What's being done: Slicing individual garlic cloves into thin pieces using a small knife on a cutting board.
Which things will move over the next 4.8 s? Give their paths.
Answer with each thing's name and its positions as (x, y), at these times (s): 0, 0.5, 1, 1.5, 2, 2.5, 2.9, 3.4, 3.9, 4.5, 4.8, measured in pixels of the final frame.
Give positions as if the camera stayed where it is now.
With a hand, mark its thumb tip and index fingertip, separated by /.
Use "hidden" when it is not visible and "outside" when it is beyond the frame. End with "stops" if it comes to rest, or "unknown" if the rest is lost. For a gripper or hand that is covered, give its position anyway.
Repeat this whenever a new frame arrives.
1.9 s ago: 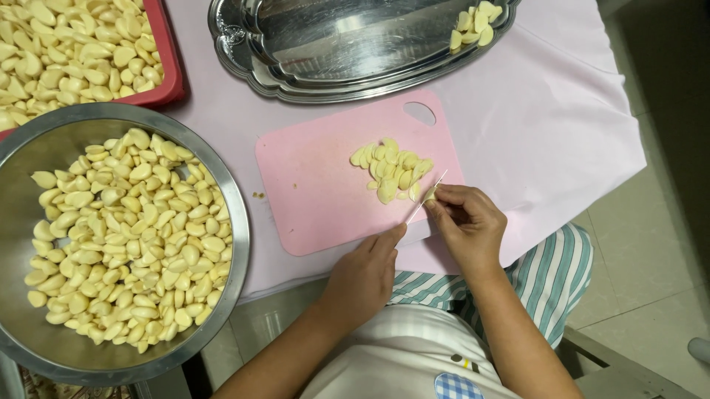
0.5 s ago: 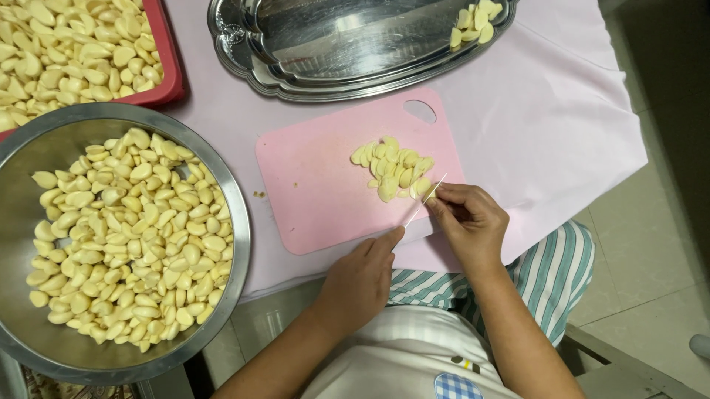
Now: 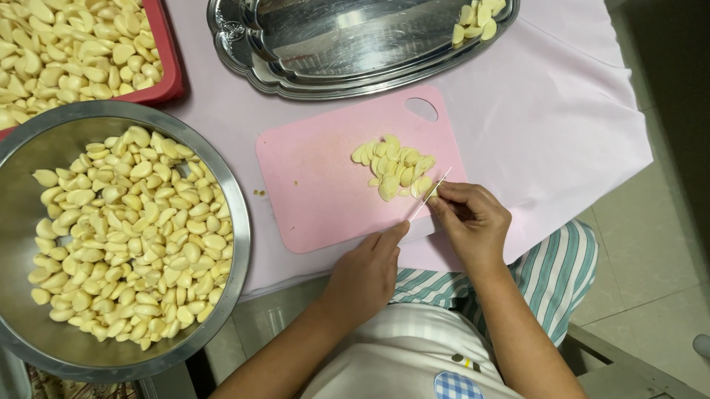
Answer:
small paring knife: (428, 196) (432, 190) (430, 192) (427, 199) (425, 202) (429, 197) (430, 193) (434, 186) (415, 209) (425, 203) (429, 198)

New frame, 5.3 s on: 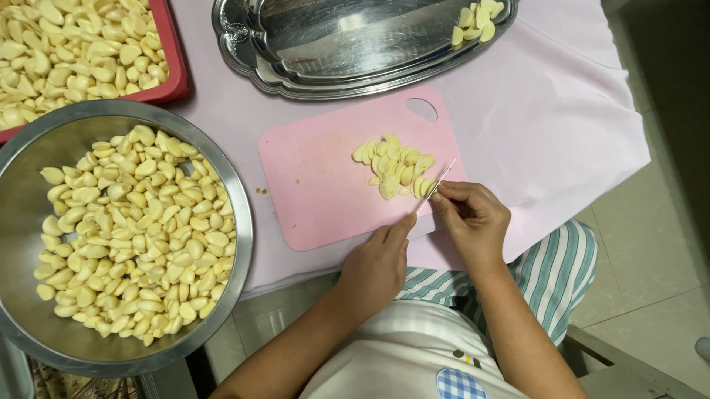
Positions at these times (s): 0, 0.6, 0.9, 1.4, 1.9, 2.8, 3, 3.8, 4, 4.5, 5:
small paring knife: (433, 188) (429, 192) (422, 203) (425, 202) (428, 198) (433, 185) (430, 192) (427, 200) (425, 203) (429, 198) (434, 189)
left hand: (403, 242)/(412, 216) (399, 250)/(409, 219) (394, 249)/(406, 220) (391, 259)/(401, 231) (397, 254)/(407, 227) (407, 239)/(415, 213) (401, 246)/(409, 220) (394, 259)/(403, 230) (393, 260)/(402, 231) (398, 252)/(408, 226) (406, 243)/(414, 217)

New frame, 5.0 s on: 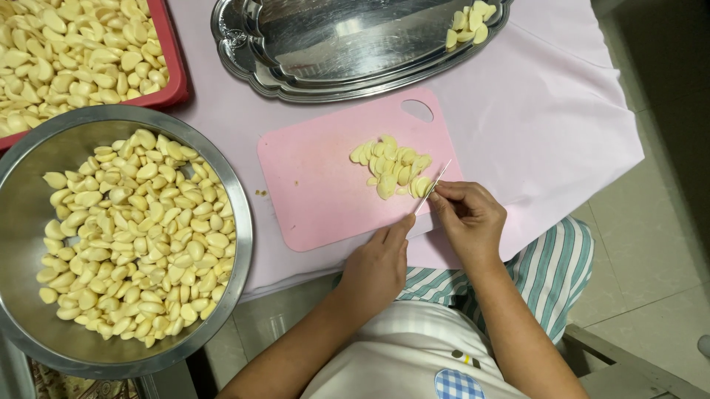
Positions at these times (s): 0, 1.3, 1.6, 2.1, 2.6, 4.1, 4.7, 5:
small paring knife: (430, 188) (422, 201) (422, 203) (424, 198) (430, 189) (416, 201) (415, 204) (422, 205)
left hand: (403, 241)/(411, 216) (390, 259)/(400, 230) (392, 257)/(402, 227) (399, 247)/(409, 222) (405, 241)/(413, 214) (390, 240)/(401, 217) (393, 247)/(403, 218) (397, 252)/(405, 223)

